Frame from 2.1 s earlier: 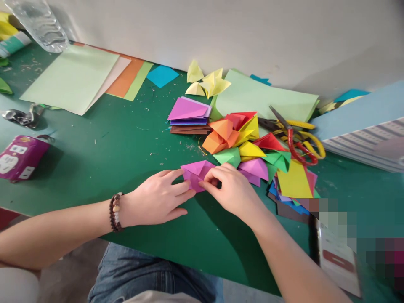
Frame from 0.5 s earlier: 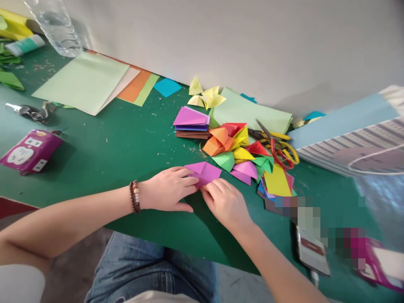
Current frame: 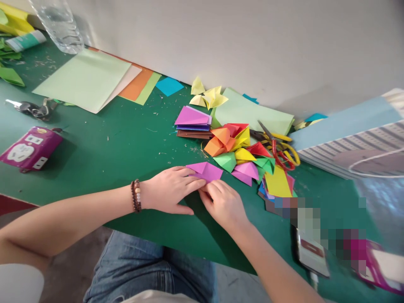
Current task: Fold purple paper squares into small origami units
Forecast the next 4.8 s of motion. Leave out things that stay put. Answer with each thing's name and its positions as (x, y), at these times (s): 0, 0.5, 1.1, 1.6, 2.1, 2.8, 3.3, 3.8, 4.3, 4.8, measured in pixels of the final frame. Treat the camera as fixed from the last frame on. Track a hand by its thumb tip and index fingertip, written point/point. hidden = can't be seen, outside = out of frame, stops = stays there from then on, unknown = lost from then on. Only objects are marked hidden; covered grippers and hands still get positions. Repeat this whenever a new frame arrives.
purple origami paper being folded: (205, 173) (206, 174) (196, 173) (196, 173) (196, 172) (197, 172) (196, 174) (198, 171) (199, 178) (197, 175)
left hand: (195, 214)/(206, 185) (193, 213)/(207, 181) (201, 222)/(198, 192) (199, 222)/(196, 194) (197, 222)/(196, 193) (197, 217)/(197, 192) (197, 214)/(197, 192) (186, 178)/(188, 183) (186, 182)/(191, 181) (185, 193)/(190, 190)
right hand: (203, 188)/(205, 197) (196, 191)/(196, 196) (214, 190)/(211, 189) (211, 183)/(212, 185) (211, 182)/(211, 184) (212, 184)/(211, 186) (215, 177)/(215, 178) (219, 179)/(208, 176) (212, 197)/(205, 194) (209, 188)/(205, 188)

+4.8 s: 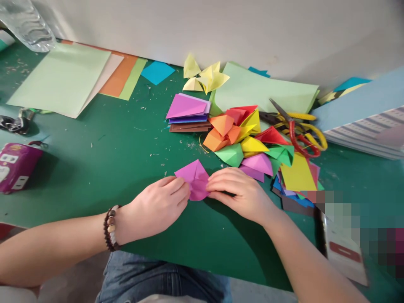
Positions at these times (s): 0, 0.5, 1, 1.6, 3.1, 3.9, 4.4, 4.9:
left hand: (180, 201)/(187, 197) (180, 205)/(188, 199) (183, 206)/(196, 196) (184, 205)/(194, 198) (185, 210)/(193, 194) (184, 220)/(195, 201) (203, 225)/(200, 193) (200, 222)/(200, 193)
right hand: (208, 194)/(204, 194) (199, 182)/(203, 187) (198, 183)/(203, 186) (198, 181)/(204, 185) (200, 193)/(201, 198) (227, 176)/(228, 170) (209, 187)/(206, 190) (212, 174)/(211, 177)

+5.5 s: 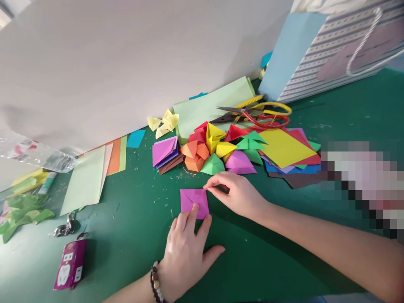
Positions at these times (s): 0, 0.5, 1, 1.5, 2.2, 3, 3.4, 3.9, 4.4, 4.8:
purple origami paper being folded: (194, 204) (197, 205) (199, 204) (198, 204) (199, 204) (197, 207) (194, 205) (208, 183) (211, 180) (203, 177)
left hand: (221, 247)/(211, 217) (193, 213)/(193, 207) (206, 210)/(209, 209) (202, 212)/(208, 206) (198, 212)/(206, 201) (187, 199)/(187, 187) (186, 202)/(186, 194) (196, 178)/(191, 175) (209, 192)/(208, 179) (196, 184)/(200, 179)
right hand: (210, 187)/(207, 190) (209, 190)/(206, 194) (205, 187)/(204, 187) (206, 194)/(211, 199) (211, 211)/(214, 216) (207, 206)/(201, 186) (207, 210)/(197, 190) (218, 180)/(209, 167) (224, 172)/(218, 163) (211, 177)/(207, 165)

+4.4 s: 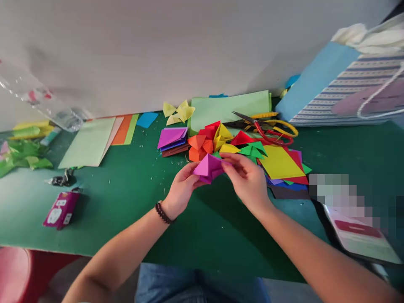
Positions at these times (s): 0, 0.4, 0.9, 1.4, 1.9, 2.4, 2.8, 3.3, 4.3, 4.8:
purple origami paper being folded: (208, 168) (202, 165) (205, 173) (202, 175) (205, 179) (202, 172) (204, 183) (203, 180) (210, 187) (210, 186)
left hand: (204, 177)/(206, 167) (194, 168)/(199, 165) (193, 166)/(204, 166) (197, 176)/(204, 163) (200, 172)/(207, 171) (196, 171)/(198, 185) (197, 170)/(210, 179) (195, 168)/(208, 173) (203, 189)/(215, 179) (199, 191)/(206, 180)
right hand: (221, 164)/(218, 156) (209, 166)/(208, 156) (221, 172)/(209, 169) (222, 178)/(203, 176) (216, 180)/(205, 175) (210, 174)/(207, 173) (209, 181)/(199, 178) (207, 182)/(204, 181) (209, 179)/(211, 178) (208, 179)/(208, 176)

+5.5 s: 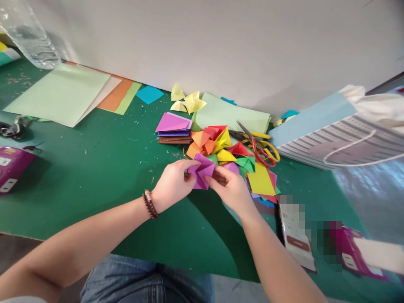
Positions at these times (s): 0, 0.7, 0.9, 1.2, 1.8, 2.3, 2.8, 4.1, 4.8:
purple origami paper being folded: (201, 171) (207, 170) (206, 168) (211, 172) (215, 171) (220, 168) (215, 173) (205, 182) (201, 181)
left hand: (189, 175)/(203, 166) (197, 178)/(208, 166) (199, 175)/(205, 164) (197, 175)/(210, 170) (199, 173)/(210, 170) (197, 162)/(197, 167) (207, 174)/(204, 156) (202, 171)/(206, 172) (197, 176)/(206, 177)
right hand: (205, 178)/(202, 170) (211, 171)/(207, 171) (214, 171)/(206, 166) (203, 174)/(202, 164) (208, 172)/(205, 171) (211, 170)/(211, 174) (206, 173)/(204, 175) (213, 178)/(203, 176) (204, 180)/(205, 182)

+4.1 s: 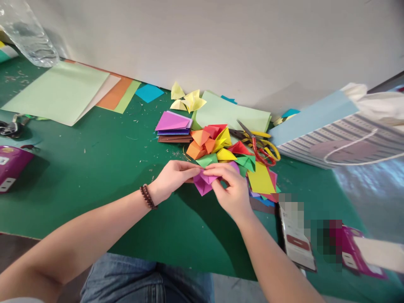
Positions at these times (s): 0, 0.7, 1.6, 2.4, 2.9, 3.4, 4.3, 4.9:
purple origami paper being folded: (205, 181) (201, 180) (202, 178) (210, 170) (209, 171) (210, 172) (207, 169) (220, 166)
left hand: (202, 170)/(206, 171) (197, 175)/(205, 176) (199, 178)/(201, 170) (211, 180)/(205, 182) (215, 186)/(210, 182) (212, 180)/(209, 184) (212, 178)/(208, 177) (212, 169)/(211, 162)
right hand: (213, 177)/(203, 175) (204, 179)/(204, 181) (207, 180)/(207, 179) (224, 177)/(227, 171) (220, 175)/(223, 158) (213, 179)/(217, 158) (209, 178)/(215, 154) (215, 175)/(221, 166)

